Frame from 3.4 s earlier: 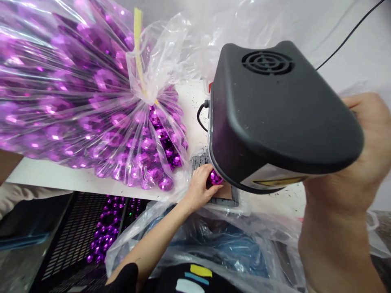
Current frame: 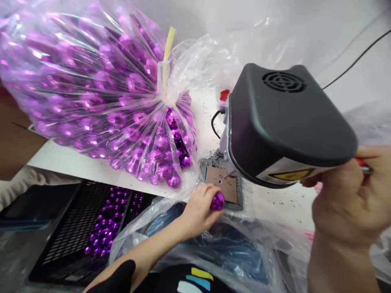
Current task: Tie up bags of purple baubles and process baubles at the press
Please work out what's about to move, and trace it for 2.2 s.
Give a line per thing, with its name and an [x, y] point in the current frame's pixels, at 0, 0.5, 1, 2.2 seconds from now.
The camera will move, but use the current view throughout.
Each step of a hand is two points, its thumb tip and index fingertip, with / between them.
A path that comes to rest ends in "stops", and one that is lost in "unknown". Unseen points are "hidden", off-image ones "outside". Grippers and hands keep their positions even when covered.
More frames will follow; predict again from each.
red press lever handle: [363, 165] [364, 159] [365, 153] [356, 128]
purple faceted bauble: [217, 201] [204, 220] hidden hidden
purple faceted bauble: hidden hidden [204, 180] [222, 180]
left hand: [223, 211]/[224, 190] [188, 164]/[190, 156] [206, 180]/[206, 171] [225, 187]/[225, 171]

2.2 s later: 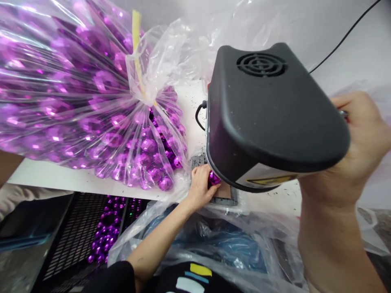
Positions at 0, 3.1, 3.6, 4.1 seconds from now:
red press lever handle: [344, 116] hidden hidden [354, 134]
purple faceted bauble: [214, 177] [214, 180] [194, 239] hidden
left hand: [219, 185]/[217, 169] [221, 187]/[215, 172] [180, 167]/[179, 159] [190, 181]/[193, 170]
right hand: [307, 111]/[298, 117] [327, 138]/[304, 138] unknown

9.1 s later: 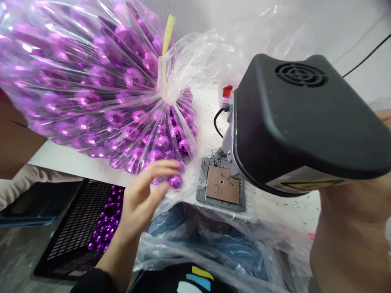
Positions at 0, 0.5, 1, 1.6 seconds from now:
left hand: [162, 195]/[169, 183] [175, 161]/[169, 149] [193, 163]/[191, 150] [201, 189]/[210, 175]

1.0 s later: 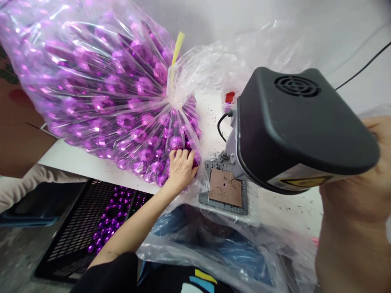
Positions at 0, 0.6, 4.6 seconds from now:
purple faceted bauble: hidden [209, 187] [229, 183]
left hand: [196, 165]/[194, 152] [206, 189]/[213, 176] [235, 192]/[232, 178]

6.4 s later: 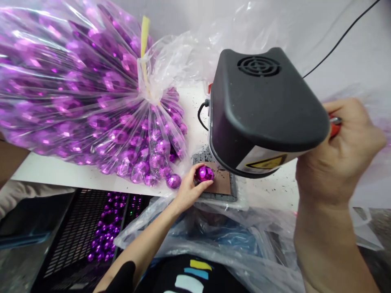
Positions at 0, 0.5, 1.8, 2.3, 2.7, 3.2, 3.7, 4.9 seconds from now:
red press lever handle: [334, 127] [336, 126] hidden [278, 203] [298, 198] [314, 170] [338, 130] [330, 113]
purple faceted bauble: [205, 174] [217, 174] [216, 175] [215, 175] [216, 175] [211, 216] hidden hidden
purple faceted bauble: [173, 181] [173, 181] [173, 181] [173, 181] [173, 181] [173, 181] [181, 176] [201, 182]
left hand: [210, 180]/[204, 164] [221, 180]/[217, 166] [223, 182]/[221, 170] [223, 181]/[220, 169] [223, 182]/[219, 167] [219, 233]/[218, 203] [173, 174]/[183, 167] [207, 194]/[204, 172]

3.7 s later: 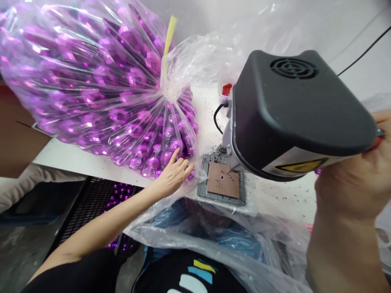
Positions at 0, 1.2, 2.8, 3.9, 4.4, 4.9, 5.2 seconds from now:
red press lever handle: [378, 138] [368, 121] [371, 130] hidden [303, 210] [306, 209] [380, 151]
purple faceted bauble: [189, 174] [211, 182] [225, 176] [226, 177] [225, 177] [225, 175] [222, 181]
left hand: [182, 171]/[192, 166] [218, 194]/[214, 172] [229, 181]/[229, 170] [231, 183]/[229, 168] [232, 184]/[230, 169] [232, 183]/[230, 170] [227, 189]/[223, 173]
right hand: [343, 117]/[326, 125] [332, 107]/[323, 118] [331, 118]/[324, 124] unknown

